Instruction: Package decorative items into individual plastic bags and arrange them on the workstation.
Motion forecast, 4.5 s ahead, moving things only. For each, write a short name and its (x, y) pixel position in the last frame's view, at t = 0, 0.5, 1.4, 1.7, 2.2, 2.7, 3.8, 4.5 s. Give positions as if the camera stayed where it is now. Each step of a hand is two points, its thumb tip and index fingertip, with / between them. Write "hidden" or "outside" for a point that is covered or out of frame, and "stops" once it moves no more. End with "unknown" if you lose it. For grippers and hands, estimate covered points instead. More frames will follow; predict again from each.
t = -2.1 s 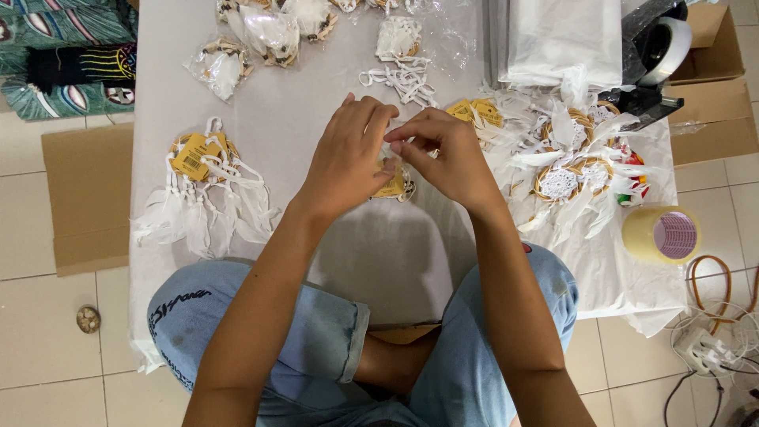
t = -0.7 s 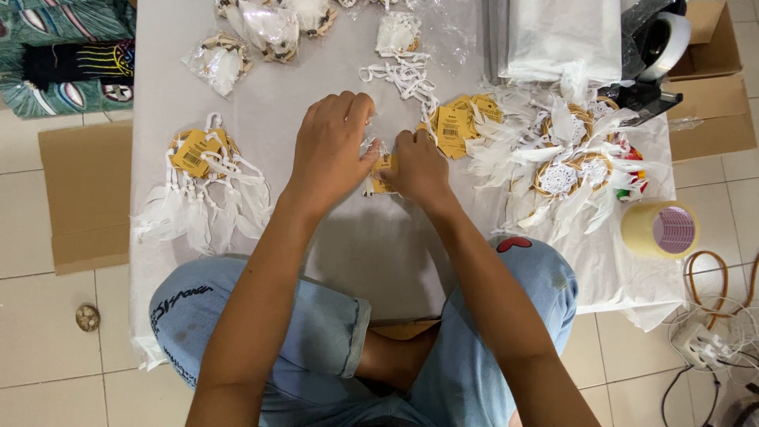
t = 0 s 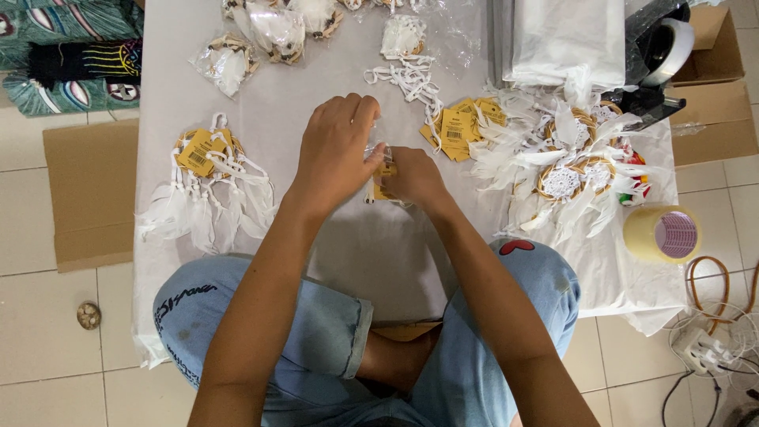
small dreamcatcher with yellow barcode tag: (384, 178) (426, 133) (403, 124) (408, 136) (409, 151) (405, 152) (407, 151) (424, 119)
small clear plastic bag: (377, 142) (374, 140) (377, 136) (383, 142) (390, 150) (395, 151) (407, 144) (404, 116)
left hand: (378, 145)/(374, 122) (373, 141)/(369, 117) (376, 146)/(368, 109) (379, 148)/(375, 113) (374, 156)/(378, 124) (371, 165)/(384, 123) (391, 167)/(401, 124) (413, 170)/(336, 37)
right hand: (382, 182)/(385, 163) (424, 121)/(435, 111) (406, 106)/(422, 106) (414, 123)/(417, 90) (416, 137)/(403, 126) (407, 136)/(399, 122) (402, 143)/(407, 124) (429, 103)/(456, 96)

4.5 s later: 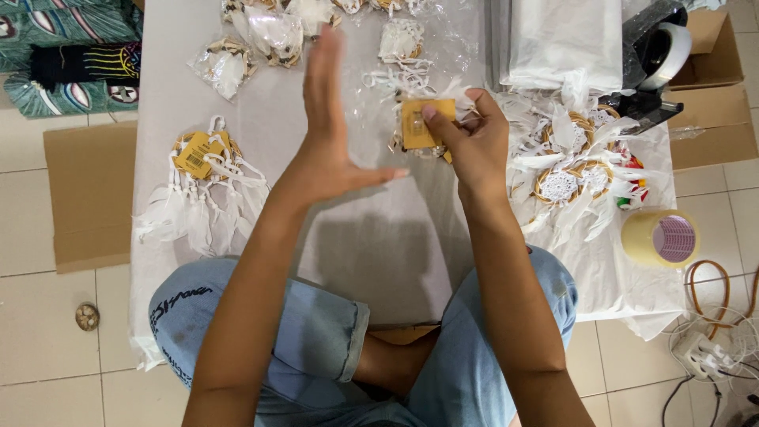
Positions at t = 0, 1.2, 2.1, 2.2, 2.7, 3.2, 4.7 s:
small dreamcatcher with yellow barcode tag: (426, 125) (386, 141) (382, 133) (384, 131) (373, 122) (380, 120) (367, 129)
small clear plastic bag: (406, 121) (358, 117) (358, 115) (361, 115) (354, 108) (371, 112) (372, 127)
left hand: (415, 175)/(338, 43) (357, 95)/(374, 88) (345, 95)/(384, 94) (351, 96)/(389, 94) (366, 96)/(391, 100) (350, 91)/(372, 71) (381, 113)/(383, 99)
right hand: (430, 109)/(458, 101) (401, 128)/(416, 121) (389, 130)/(407, 128) (391, 127)/(410, 128) (392, 125)/(397, 116) (398, 124)/(411, 111) (401, 126)/(413, 117)

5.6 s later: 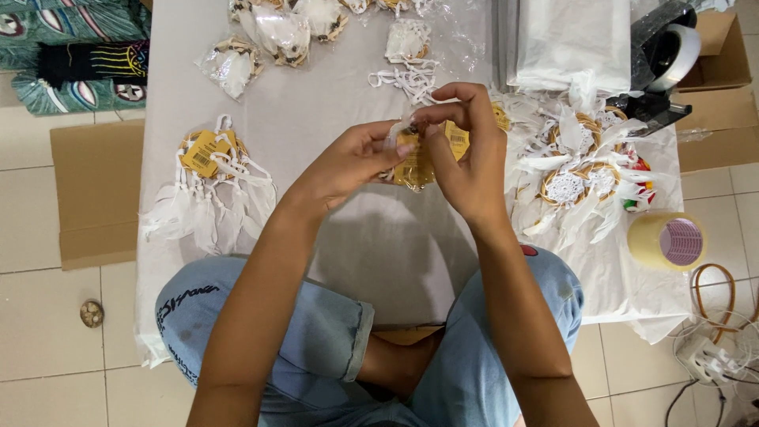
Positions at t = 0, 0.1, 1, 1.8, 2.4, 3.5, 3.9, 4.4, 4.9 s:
left hand: (414, 149)/(421, 123) (414, 146)/(424, 118) (401, 130)/(429, 134) (399, 121)/(431, 124) (397, 115)/(429, 99) (410, 129)/(427, 114) (415, 132)/(430, 123) (423, 137)/(433, 129) (412, 128)/(428, 130)
right hand: (435, 130)/(435, 98) (431, 136)/(432, 100) (409, 129)/(417, 111) (404, 142)/(411, 127) (418, 127)/(422, 119) (436, 114)/(442, 101) (443, 109)/(444, 118) (468, 98)/(468, 99) (418, 131)/(416, 116)

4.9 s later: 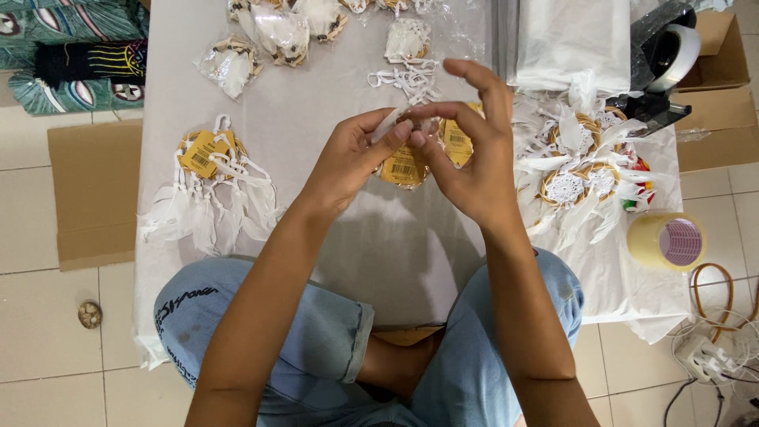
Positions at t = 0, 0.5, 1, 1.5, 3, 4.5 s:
left hand: (409, 126)/(425, 128) (404, 125)/(421, 107) (417, 118)/(430, 113) (392, 107)/(408, 97) (394, 110)/(402, 102) (400, 117)/(401, 105)
right hand: (415, 129)/(413, 113) (420, 129)/(420, 131) (438, 112)/(431, 107) (443, 112)/(471, 61) (426, 109)/(432, 105) (430, 121)/(438, 104)

